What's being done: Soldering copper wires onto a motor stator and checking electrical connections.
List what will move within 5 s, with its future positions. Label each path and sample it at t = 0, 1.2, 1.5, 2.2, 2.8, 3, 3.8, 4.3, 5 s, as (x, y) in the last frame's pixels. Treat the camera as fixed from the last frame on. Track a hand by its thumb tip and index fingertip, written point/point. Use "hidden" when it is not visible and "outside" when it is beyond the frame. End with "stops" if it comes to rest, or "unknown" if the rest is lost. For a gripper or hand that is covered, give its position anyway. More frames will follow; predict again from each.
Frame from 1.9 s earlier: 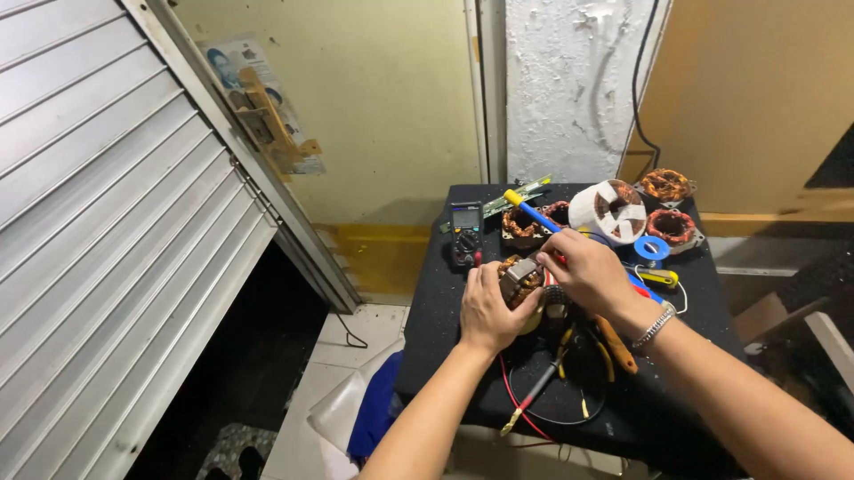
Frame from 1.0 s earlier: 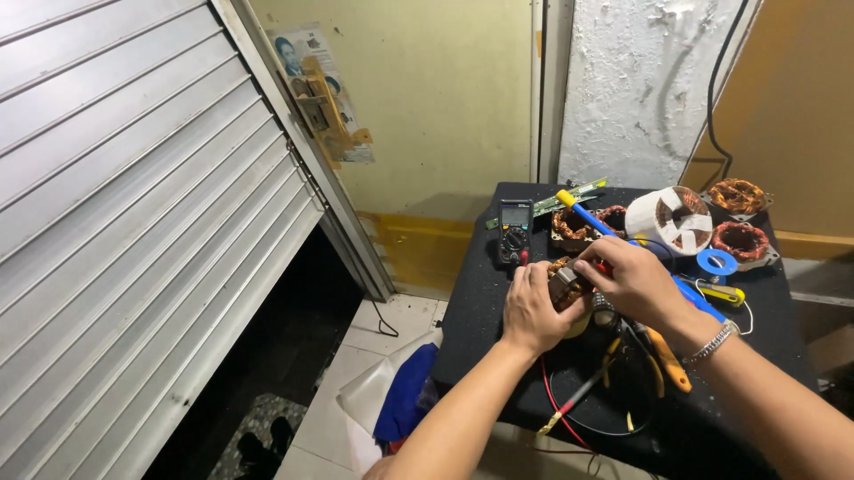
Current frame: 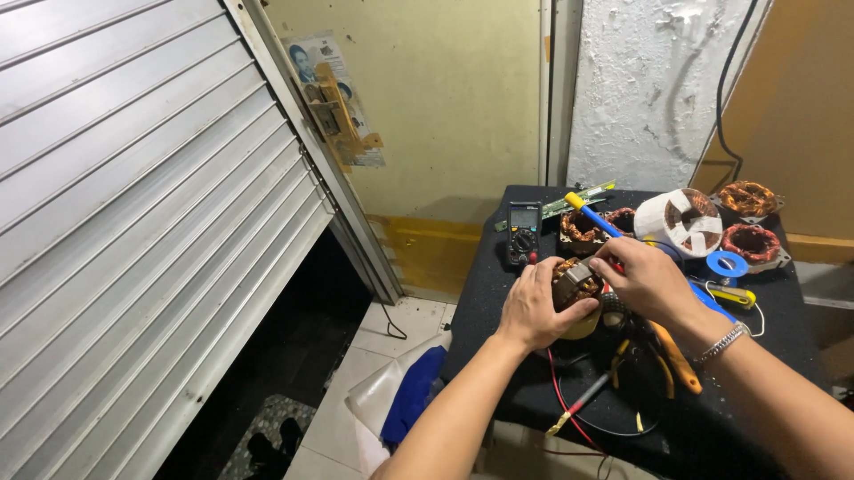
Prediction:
red utility knife: (615, 267) (703, 294) (706, 297) hidden hidden hidden hidden hidden hidden
left hand: (593, 307)/(558, 263) (587, 305)/(556, 273) (588, 304)/(557, 276) (589, 302)/(559, 277) (577, 268)/(569, 278) stops
right hand: (594, 263)/(598, 261) (594, 263)/(603, 258) (595, 261)/(602, 257) (600, 260)/(603, 260) (598, 271)/(600, 268) (605, 268)/(608, 267) (586, 274)/(595, 273) (594, 276)/(599, 273) (583, 281)/(590, 278)

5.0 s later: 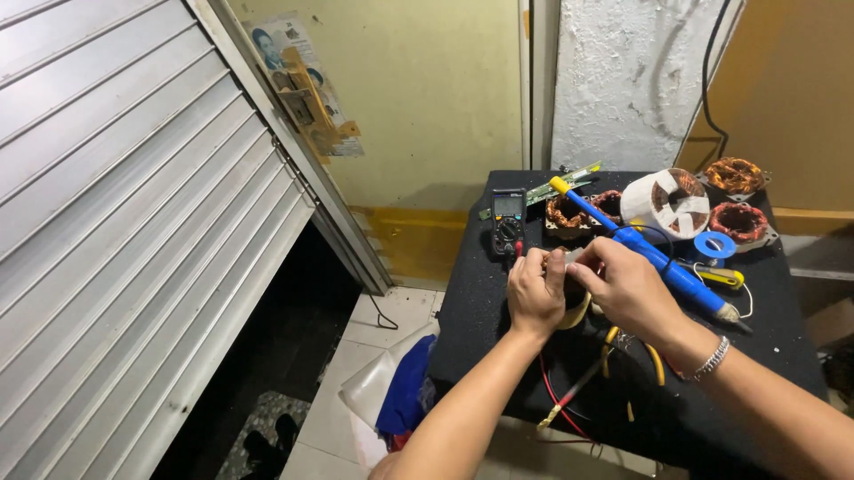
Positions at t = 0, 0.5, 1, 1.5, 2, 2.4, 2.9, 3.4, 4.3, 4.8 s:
left hand: (559, 255)/(551, 267) (554, 256)/(555, 269) (555, 257)/(556, 273) (554, 258)/(555, 274) (555, 259)/(557, 272) (551, 258)/(555, 272) (551, 257)/(555, 273) (576, 254)/(560, 265) (605, 273)/(581, 261) (572, 286)/(564, 247)
right hand: (571, 272)/(578, 267) (592, 257)/(601, 257) (587, 262)/(596, 262) (582, 266)/(591, 266) (591, 251)/(600, 249) (591, 252)/(598, 250) (578, 263)/(585, 257) (615, 246)/(618, 241) (621, 244)/(614, 241) (617, 254)/(607, 242)

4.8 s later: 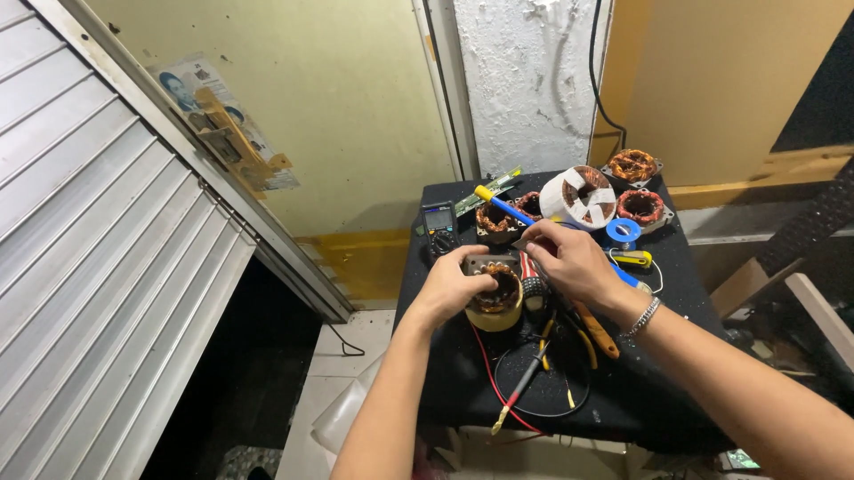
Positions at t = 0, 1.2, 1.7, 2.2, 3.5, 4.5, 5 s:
square motor stator with copper windings: (494, 284) (495, 293) (476, 289) (501, 283) (499, 283) hidden hidden
red utility knife: hidden hidden hidden (626, 281) (625, 272) (603, 274) (606, 273)
left hand: (497, 285)/(489, 249) (493, 267)/(497, 252) (496, 318)/(472, 272) (516, 318)/(498, 260) (524, 313)/(494, 259) unknown
right hand: (532, 249)/(523, 239) (533, 259)/(524, 254) (534, 259)/(521, 255) (526, 263)/(526, 258) (526, 270)/(534, 269) (518, 270)/(519, 267) (520, 267)/(525, 267)

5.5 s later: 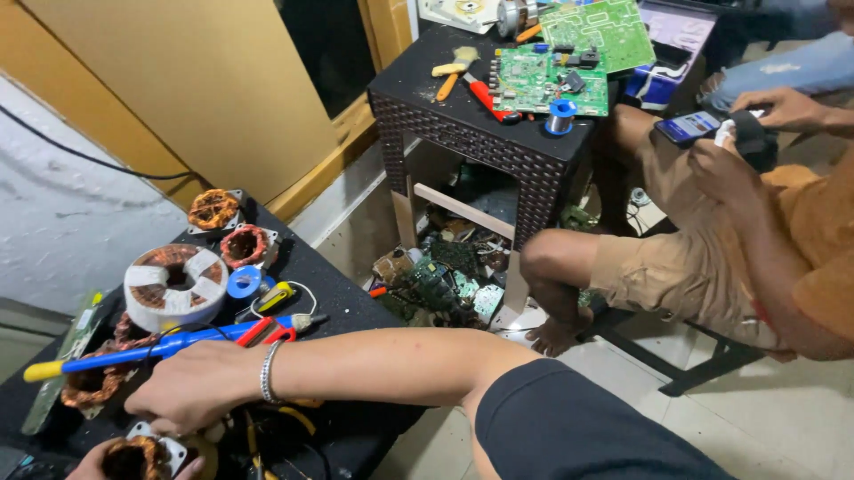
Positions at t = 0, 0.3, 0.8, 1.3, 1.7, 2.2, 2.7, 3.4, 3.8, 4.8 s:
square motor stator with copper windings: (140, 459) (148, 467) (137, 472) (148, 464) (145, 462) (130, 472) stops
red utility knife: (262, 333) (255, 336) (261, 333) (247, 340) (200, 364) (179, 380) (174, 383) (182, 384) outside outside
paintbrush with orange handle: (298, 393) (298, 393) (298, 393) (298, 393) (298, 393) (298, 393) (298, 393) (298, 393) (298, 393) (148, 387)
left hand: (201, 464)/(139, 447) (205, 460)/(129, 450) (202, 465)/(121, 456) (203, 460)/(128, 441) (199, 464)/(113, 445) (194, 473)/(106, 453) stops
right hand: (156, 427)/(171, 415) (152, 432)/(169, 418) (152, 429)/(170, 414) (153, 425)/(168, 408) (145, 431)/(159, 413) (144, 432)/(160, 415) (149, 429)/(167, 413) (155, 438)/(176, 415) (177, 390)/(187, 378) (141, 393)/(156, 378)

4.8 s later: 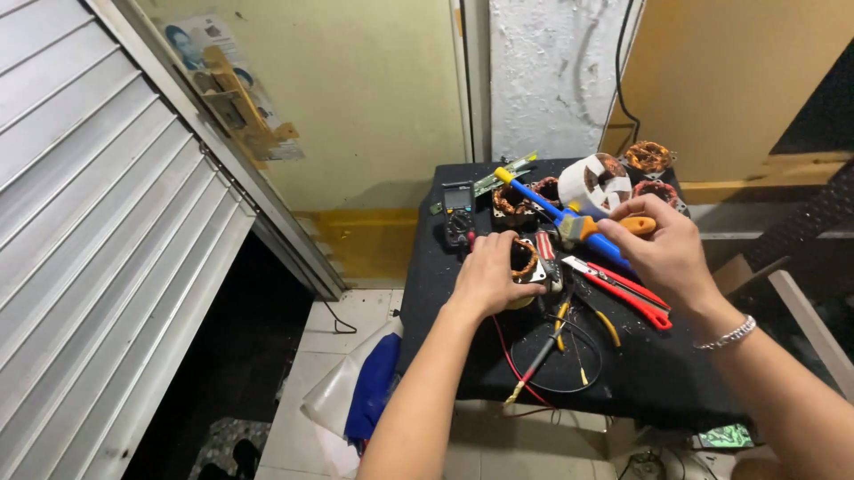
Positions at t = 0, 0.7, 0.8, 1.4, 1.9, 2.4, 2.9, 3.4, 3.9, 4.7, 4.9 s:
square motor stator with copper windings: (523, 259) (524, 260) (522, 259) (520, 261) (517, 252) (517, 230) (534, 243) (515, 230) (498, 217) (522, 233) (515, 229)
paintbrush with orange handle: (603, 228) (591, 251) (596, 251) (574, 236) (614, 209) (611, 238) (583, 257) (572, 264) (593, 240) (563, 254) (573, 245)
left hand: (545, 292)/(515, 239) (548, 295)/(519, 238) (547, 294)/(519, 237) (527, 303)/(505, 234) (537, 278)/(501, 240) (503, 206)/(523, 218) (517, 215)/(539, 233) (498, 203)/(510, 215) (463, 198)/(508, 208) (503, 208)/(523, 219) (504, 206)/(517, 216)
right hand: (601, 228)/(612, 228) (588, 242)/(583, 248) (600, 234)/(594, 243) (584, 240)/(576, 251) (631, 227)/(614, 208) (629, 248)/(608, 252) (578, 259)/(560, 254) (577, 269)/(559, 261) (601, 250)/(583, 244) (572, 252)/(553, 247) (582, 244)/(562, 241)

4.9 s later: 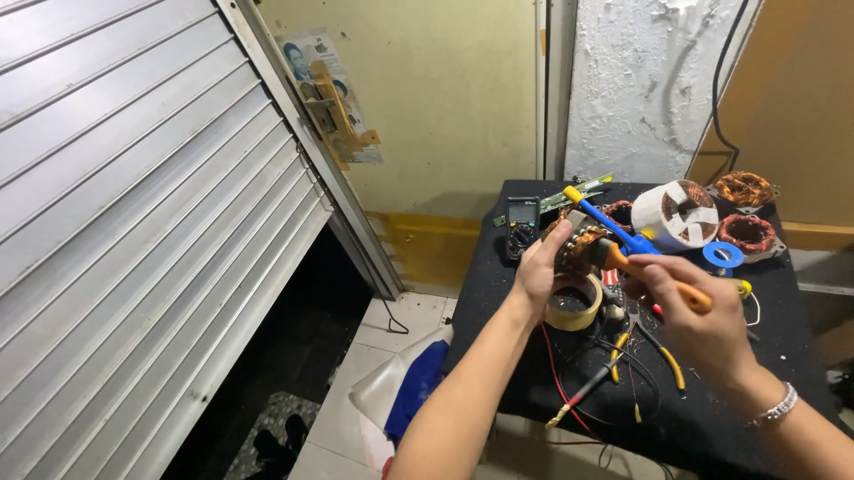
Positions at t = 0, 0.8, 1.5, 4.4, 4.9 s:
square motor stator with copper windings: (580, 248) (589, 256) (575, 250) (558, 284) (558, 284)
paintbrush with orange handle: (640, 271) (644, 273) (652, 281) (623, 269) (623, 269)
right hand: (651, 271)/(629, 265) (650, 272)/(631, 268) (679, 264)/(655, 269) (838, 321)/(828, 310) unknown

